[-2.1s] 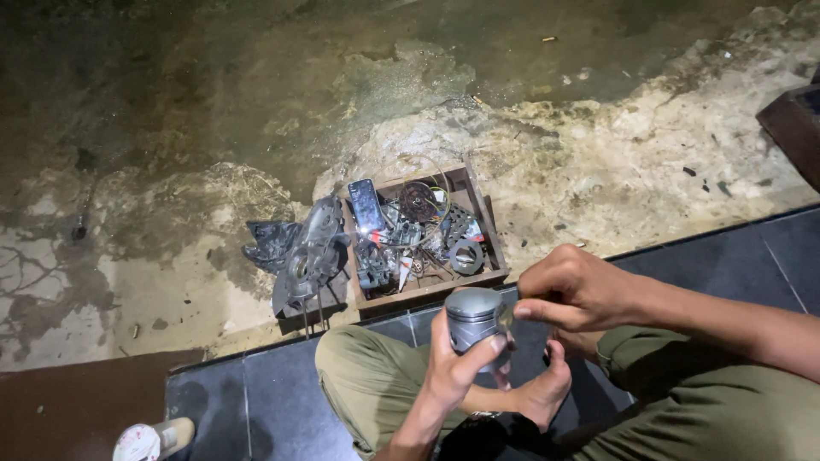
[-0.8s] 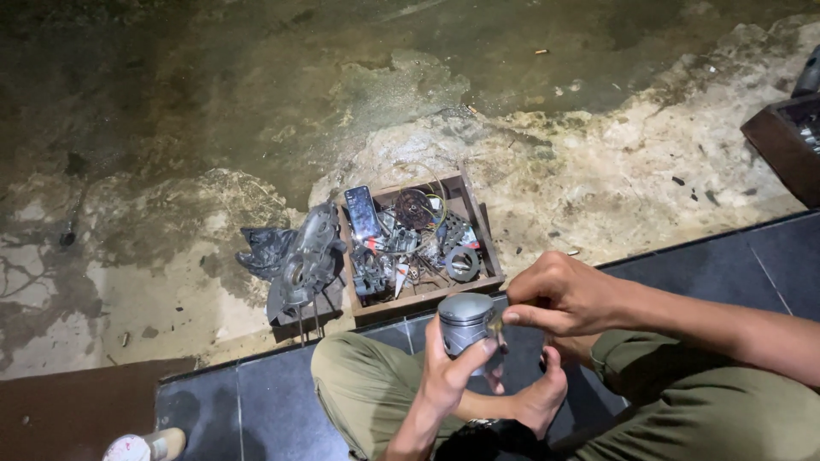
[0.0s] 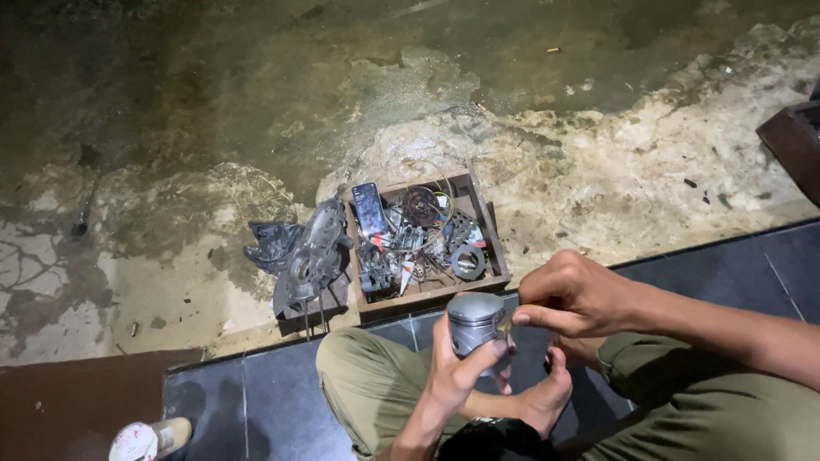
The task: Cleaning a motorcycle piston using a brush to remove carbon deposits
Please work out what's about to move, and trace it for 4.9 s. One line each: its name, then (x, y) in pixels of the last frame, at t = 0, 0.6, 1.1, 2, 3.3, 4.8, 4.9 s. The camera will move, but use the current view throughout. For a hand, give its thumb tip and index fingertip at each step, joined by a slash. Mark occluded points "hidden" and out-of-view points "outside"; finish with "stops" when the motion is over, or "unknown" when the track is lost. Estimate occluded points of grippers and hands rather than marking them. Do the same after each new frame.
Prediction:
left hand: (506, 344)/(502, 318) (502, 346)/(496, 322) (508, 345)/(502, 316) (508, 346)/(505, 328) (514, 346)/(505, 323) (498, 343)/(483, 319) (505, 342)/(494, 319)

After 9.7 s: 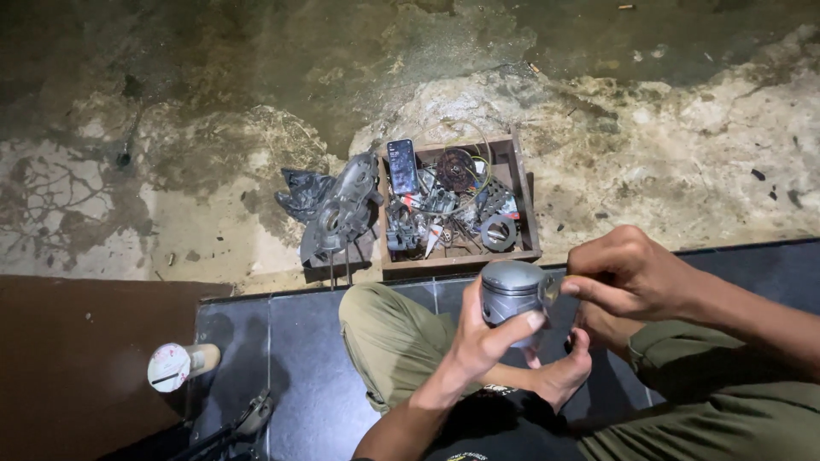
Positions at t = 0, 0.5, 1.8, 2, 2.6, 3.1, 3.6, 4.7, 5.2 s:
left hand: (545, 317)/(536, 284) (537, 314)/(525, 278) (544, 317)/(529, 287) (543, 316)/(527, 287) (545, 314)/(532, 289) (544, 313)/(533, 285) (541, 313)/(529, 286) (538, 314)/(522, 281) (531, 316)/(516, 282)
right hand: (564, 286)/(608, 286) (559, 284)/(602, 284) (558, 297)/(592, 293) (556, 293)/(599, 287) (554, 296)/(595, 292) (557, 290)/(602, 285) (553, 289)/(599, 286) (552, 289)/(598, 286) (555, 280)/(602, 279)

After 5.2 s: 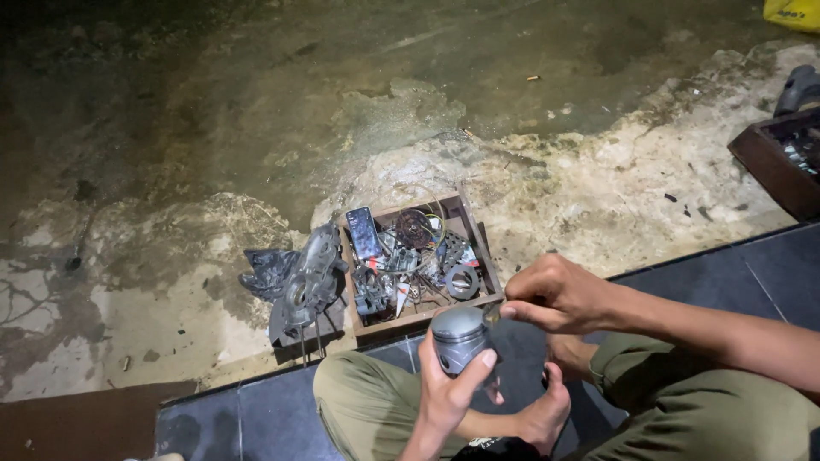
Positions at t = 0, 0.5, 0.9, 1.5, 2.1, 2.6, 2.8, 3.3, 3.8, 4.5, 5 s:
small wire brush: (496, 310) (493, 317) (493, 324) stops

